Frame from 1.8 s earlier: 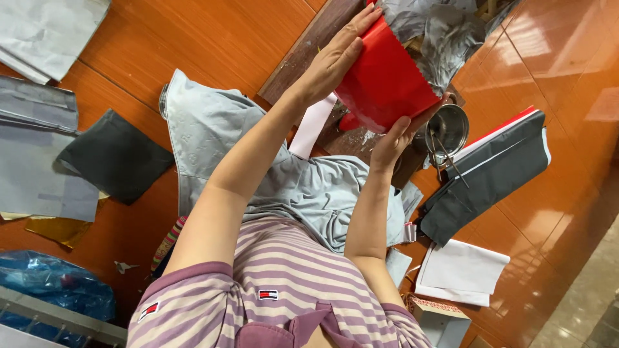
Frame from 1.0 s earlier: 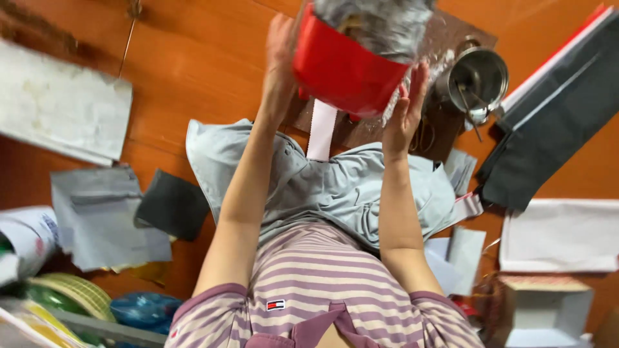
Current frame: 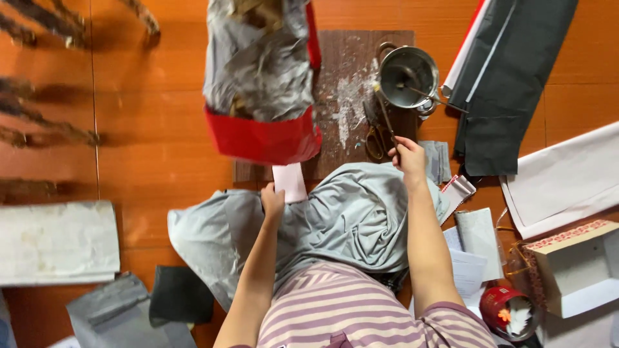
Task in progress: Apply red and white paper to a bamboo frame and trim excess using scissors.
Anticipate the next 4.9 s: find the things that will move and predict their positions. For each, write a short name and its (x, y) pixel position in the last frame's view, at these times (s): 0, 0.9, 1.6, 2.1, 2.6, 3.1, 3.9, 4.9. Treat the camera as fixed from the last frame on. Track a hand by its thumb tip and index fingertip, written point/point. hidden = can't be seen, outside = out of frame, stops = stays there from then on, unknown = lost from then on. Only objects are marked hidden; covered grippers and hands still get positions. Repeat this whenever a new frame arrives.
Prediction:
wooden glue brush: (387, 120) (294, 161) (298, 213) (305, 195) (312, 175) (397, 101) (410, 119) (410, 119)
red paper strip with white back: (288, 181) (275, 173) (282, 175) (279, 173) (282, 178) (288, 174) (290, 206) (261, 115)
left hand: (283, 188)/(278, 183) (289, 193)/(293, 183) (283, 185)/(293, 181) (281, 183)/(290, 179) (281, 186)/(290, 181) (279, 179)/(284, 176) (272, 201)/(268, 189) (173, 70)/(185, 105)
right hand: (400, 144)/(395, 135) (310, 179)/(300, 164) (331, 233)/(322, 224) (293, 164)/(285, 153) (316, 187)/(313, 175) (393, 130)/(401, 114) (326, 184)/(320, 182) (327, 109)/(320, 123)

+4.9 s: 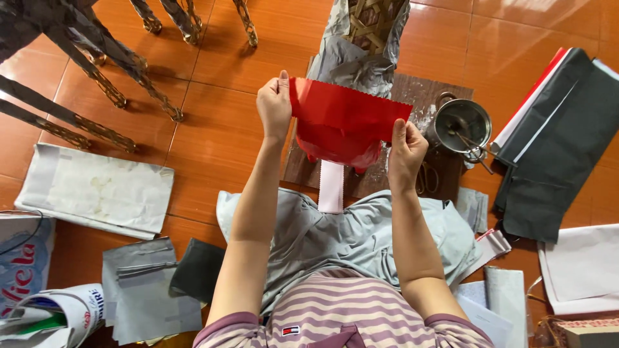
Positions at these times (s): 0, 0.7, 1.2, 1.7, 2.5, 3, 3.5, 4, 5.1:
wooden glue brush: (470, 148) (470, 148) (470, 148) (470, 148) (459, 139) (438, 179) (332, 187) (334, 222) (326, 182)
red paper strip with white back: (348, 112) (344, 119) (343, 117) (343, 115) (322, 120) stops
red paper strip with white back: (331, 187) (331, 187) (331, 187) (331, 187) (331, 187) (331, 187) (308, 189) (310, 193) (311, 193)
left hand: (282, 70)/(281, 99) (296, 85)/(297, 103) (286, 95)/(295, 89) (295, 106)/(307, 89) (323, 202)/(308, 191) (319, 203)/(315, 203) (317, 205)/(322, 203) (315, 205)/(325, 205) (309, 205)/(321, 205)
right hand: (401, 121)/(389, 134) (387, 129)/(388, 129) (395, 137)/(408, 109) (384, 136)/(391, 108) (466, 157)/(465, 149) (451, 213)/(444, 205) (348, 203)/(341, 192) (350, 243)/(346, 236) (332, 198)/(328, 183)

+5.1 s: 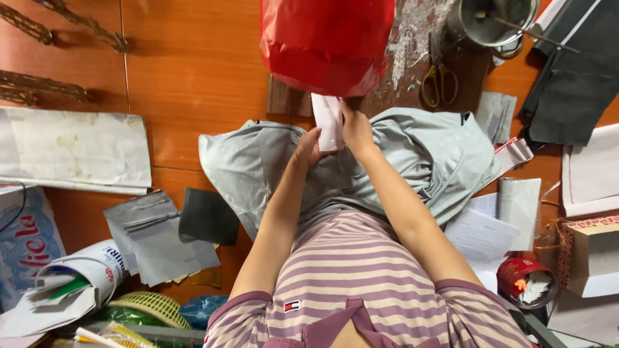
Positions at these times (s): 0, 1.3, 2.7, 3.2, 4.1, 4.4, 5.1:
wooden glue brush: (341, 102) (519, 46) stops
red paper strip with white back: (328, 122) (357, 139) outside outside outside outside outside
left hand: (321, 127)/(335, 126) (329, 111)/(349, 112) outside outside outside outside (260, 56)/(261, 50)
right hand: (348, 117)/(342, 99) (364, 128)/(363, 117) outside/(410, 25) (412, 5)/outside (408, 27)/outside (426, 32)/outside (451, 25)/outside

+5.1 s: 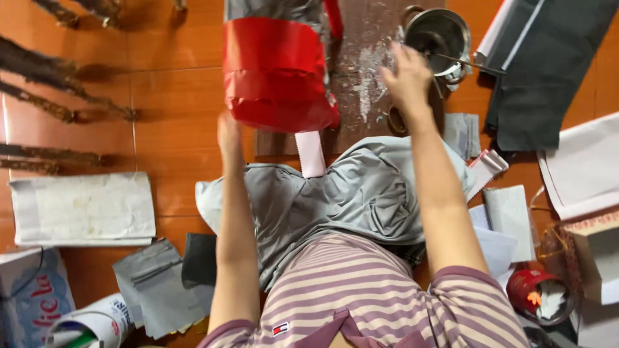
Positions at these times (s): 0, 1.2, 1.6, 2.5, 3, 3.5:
wooden glue brush: (435, 79) (319, 144) (324, 173) (319, 145) (342, 147) (440, 57)
red paper strip with white back: (310, 154) (298, 158) (301, 153) (307, 156) stops
left hand: (237, 115)/(238, 111) (310, 169)/(302, 171) (315, 165)/(319, 158) (312, 174)/(325, 170) (312, 174)/(324, 170) (306, 159)/(318, 155)
right hand: (383, 73)/(395, 46) (335, 155)/(325, 142) (346, 190)/(340, 179) (341, 166)/(329, 150) (352, 162)/(347, 148) (434, 119)/(436, 112)

